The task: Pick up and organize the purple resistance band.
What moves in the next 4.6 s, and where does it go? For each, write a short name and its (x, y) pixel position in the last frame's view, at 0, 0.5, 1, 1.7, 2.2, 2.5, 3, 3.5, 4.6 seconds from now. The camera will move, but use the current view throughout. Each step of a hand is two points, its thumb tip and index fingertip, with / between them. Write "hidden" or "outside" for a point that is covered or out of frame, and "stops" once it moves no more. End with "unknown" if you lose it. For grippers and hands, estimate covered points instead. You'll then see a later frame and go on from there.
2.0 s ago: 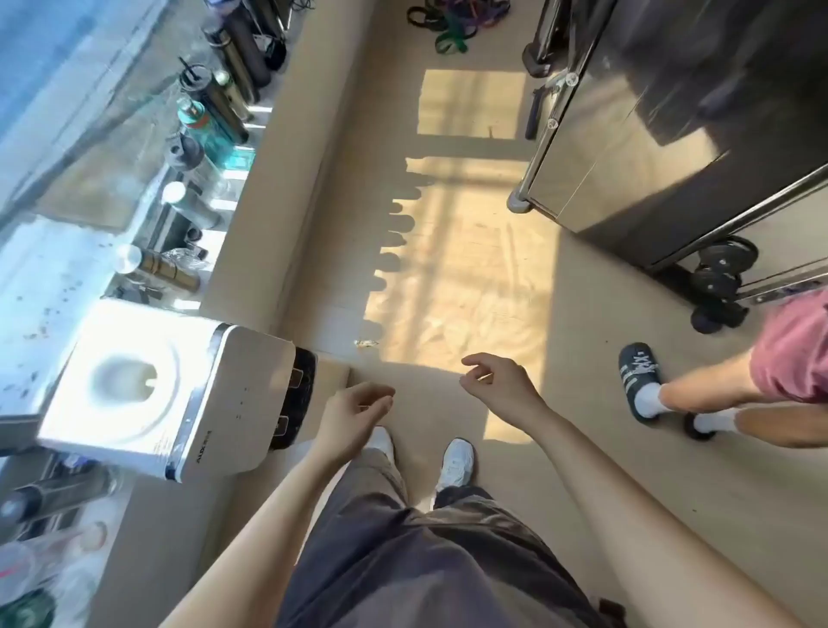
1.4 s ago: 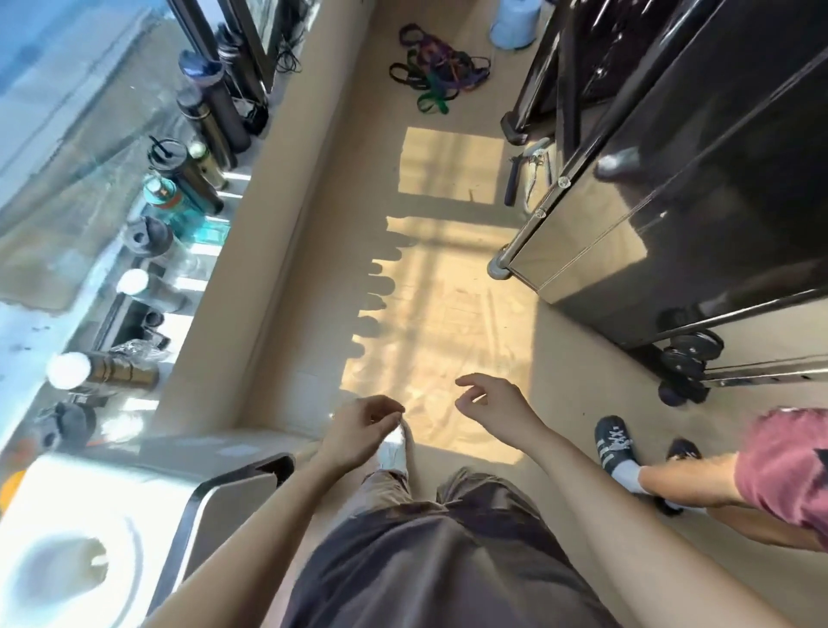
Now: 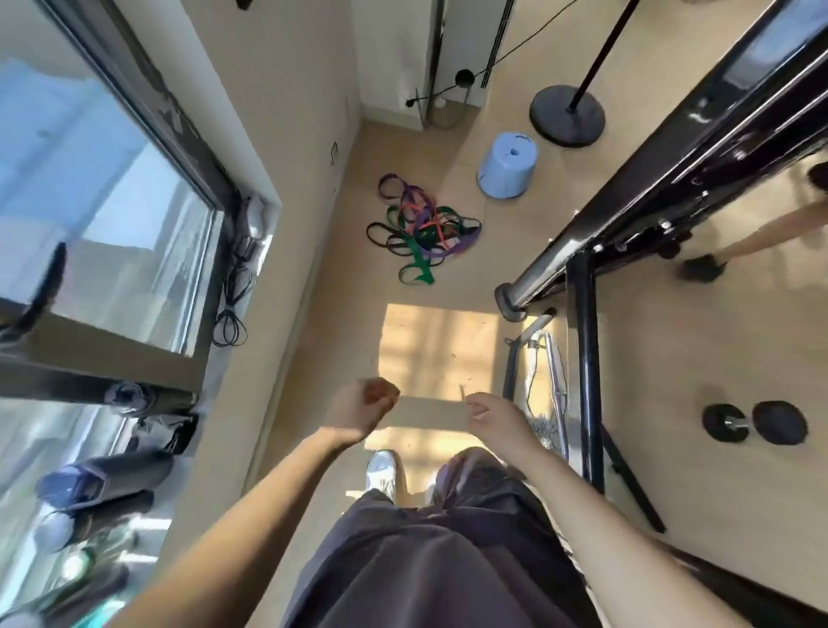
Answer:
purple resistance band: (424, 216) (424, 216) (424, 216) (424, 216) (424, 216) (424, 216) (422, 223) (414, 241) (428, 152)
left hand: (394, 398)/(396, 403) (444, 216)/(448, 215) (462, 99)/(464, 108) (454, 32)/(458, 32) (451, 65)/(454, 67) (468, 115)/(470, 114) (435, 201)/(433, 205) (416, 230)/(414, 237) (441, 125)/(430, 131)
right hand: (466, 419)/(464, 401) (506, 216)/(506, 218) (528, 100)/(526, 100) (494, 17)/(488, 24) (479, 16)/(472, 23) (476, 64)/(468, 70) (434, 189)/(426, 193) (424, 214)/(424, 212) (437, 85)/(433, 92)

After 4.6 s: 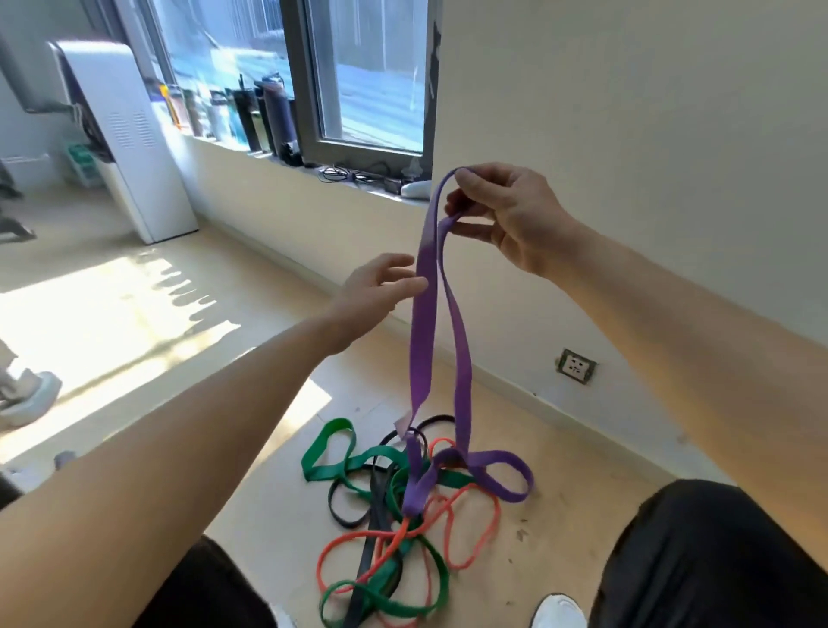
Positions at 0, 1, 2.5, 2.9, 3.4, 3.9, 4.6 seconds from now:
purple resistance band: (437, 350) (422, 359) (445, 353) (465, 333) (478, 329) (479, 337) (456, 368)
left hand: (424, 280)/(420, 264) (414, 307)/(417, 296) (465, 289)/(464, 272) (435, 330)/(437, 336) (481, 318)/(471, 298) (466, 316)/(459, 315) (472, 334)/(469, 318)
right hand: (458, 179)/(450, 187) (492, 356)/(487, 336) (462, 301)/(455, 290) (484, 262)/(479, 256) (503, 250)/(493, 247) (538, 268)/(531, 268) (473, 322)/(474, 317)

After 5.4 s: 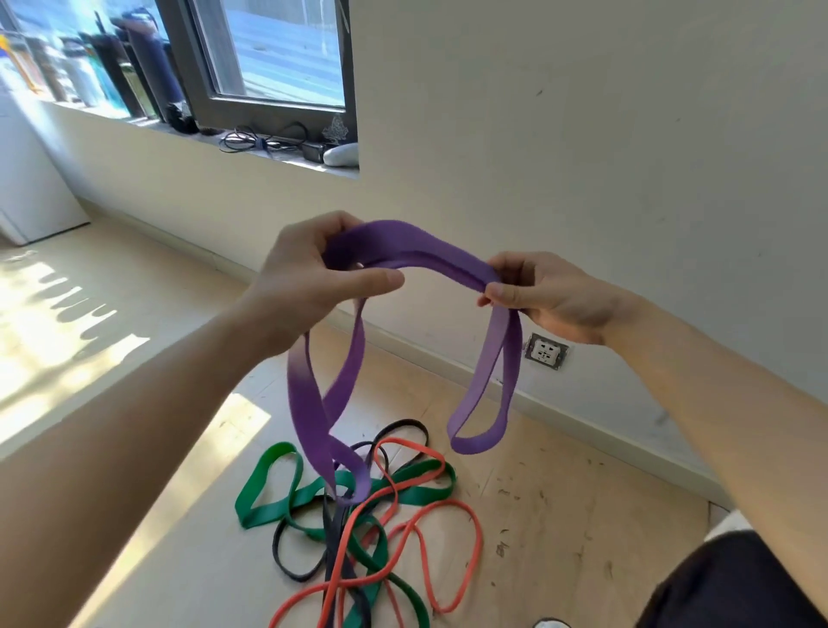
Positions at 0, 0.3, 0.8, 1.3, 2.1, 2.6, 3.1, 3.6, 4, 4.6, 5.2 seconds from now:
purple resistance band: (395, 298) (386, 389) (400, 381) (398, 384) (443, 347) (419, 389) (422, 399) (418, 396) (430, 384) (417, 405) (427, 406)
left hand: (405, 286)/(382, 253) (422, 365)/(410, 334) (397, 333)/(394, 348) (416, 333)/(412, 335) (398, 308)/(409, 313) (410, 322)/(395, 344) (409, 357)/(403, 347) (424, 380)/(426, 363) (407, 328)/(408, 343) (437, 368)/(430, 371) (427, 346)/(421, 337)
right hand: (487, 295)/(473, 284) (423, 358)/(415, 329) (437, 326)/(423, 306) (439, 367)/(431, 347) (496, 308)/(489, 291) (431, 379)/(432, 359) (447, 354)/(439, 335) (425, 338)/(423, 323) (469, 295)/(462, 289) (458, 294)/(445, 280) (426, 382)/(429, 360)

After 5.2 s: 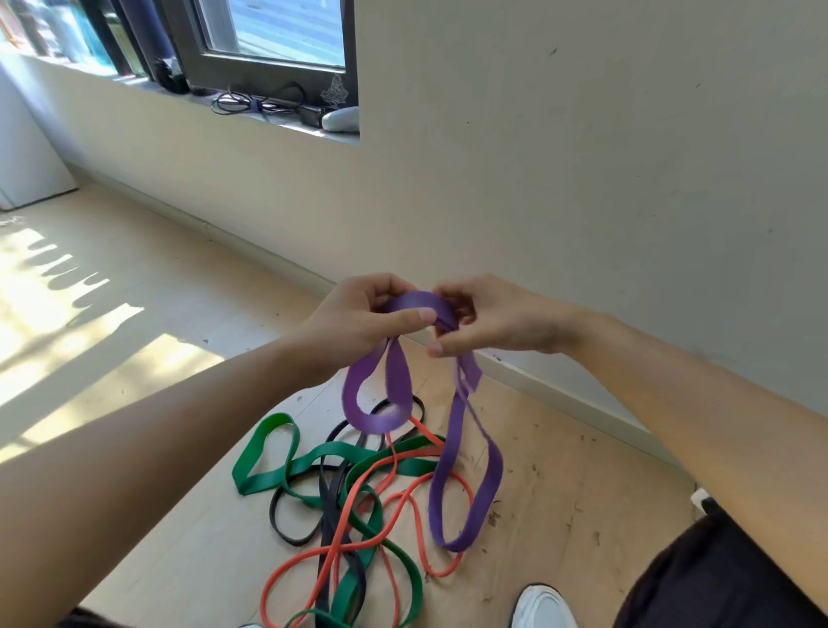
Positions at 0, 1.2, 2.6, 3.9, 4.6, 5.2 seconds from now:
purple resistance band: (427, 375) (509, 347) (480, 317) (435, 333) (407, 356) (419, 294)
left hand: (429, 315)/(422, 307) (387, 352)/(380, 324) (326, 263)/(342, 284) (373, 256)/(376, 247) (427, 280)/(425, 261) (392, 264)/(399, 260)
right hand: (426, 351)/(429, 330) (507, 234)/(501, 231) (513, 279)/(513, 286) (470, 344)/(477, 334) (423, 286)/(420, 245) (451, 208)/(453, 186)

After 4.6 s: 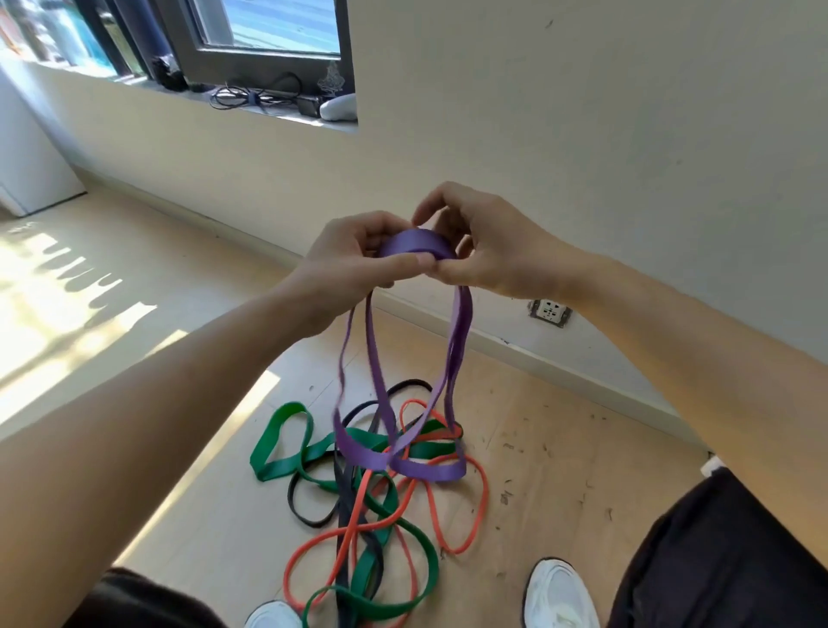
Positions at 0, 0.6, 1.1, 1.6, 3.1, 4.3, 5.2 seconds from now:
purple resistance band: (411, 337) (420, 274) (416, 320) (428, 290) (411, 276) (439, 308) (528, 227)
left hand: (427, 261)/(425, 242) (393, 247)/(400, 242) (447, 286)/(446, 264) (439, 325)/(426, 317) (408, 267)/(408, 272) (448, 271)/(437, 257) (519, 89)/(518, 115)
right hand: (425, 266)/(419, 227) (448, 186)/(449, 164) (428, 187)/(427, 168) (509, 155)/(500, 147) (498, 311)/(488, 294) (453, 239)/(432, 225) (577, 121)/(564, 132)

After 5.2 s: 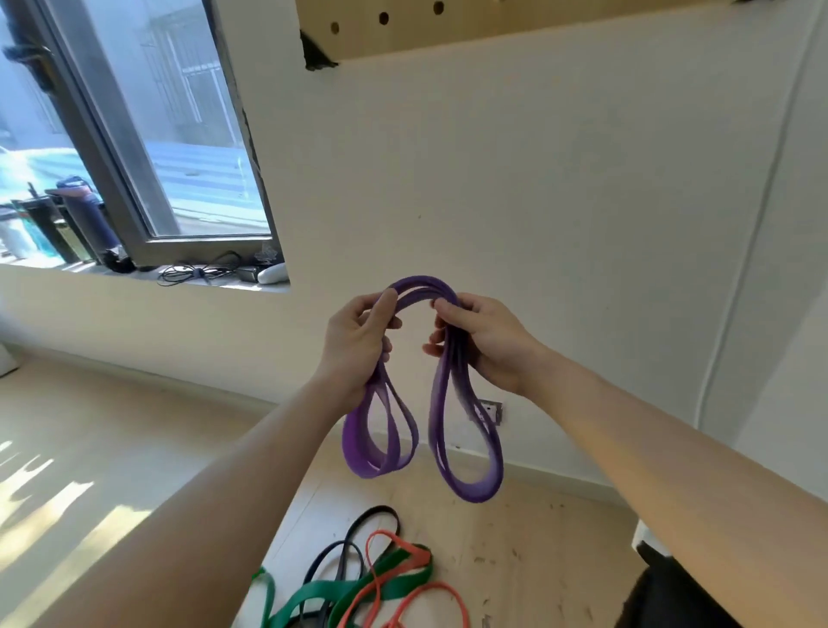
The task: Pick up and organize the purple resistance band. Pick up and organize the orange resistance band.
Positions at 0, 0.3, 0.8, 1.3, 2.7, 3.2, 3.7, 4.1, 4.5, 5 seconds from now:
purple resistance band: (424, 375) (427, 422) (422, 427) (407, 439) (455, 484) (432, 499) stops
orange resistance band: (401, 589) (401, 589) (401, 589) (401, 589) outside outside outside outside outside outside
green resistance band: (343, 590) (343, 590) (343, 590) (343, 590) (343, 590) (313, 590) outside outside stops
left hand: (389, 294)/(397, 304) (418, 386)/(425, 391) (465, 442)/(419, 415) (407, 451)/(405, 432) (399, 542)/(399, 520) (356, 614)/(357, 608) outside outside/(312, 614) (321, 622)/outside (306, 483)/(312, 494)
right hand: (433, 308)/(428, 314) (429, 341)/(428, 348) (422, 371)/(426, 372) (452, 415)/(457, 402) (488, 498)/(485, 481) (420, 574)/(406, 534) outside outside/(392, 614) outside (348, 551)/(357, 529)

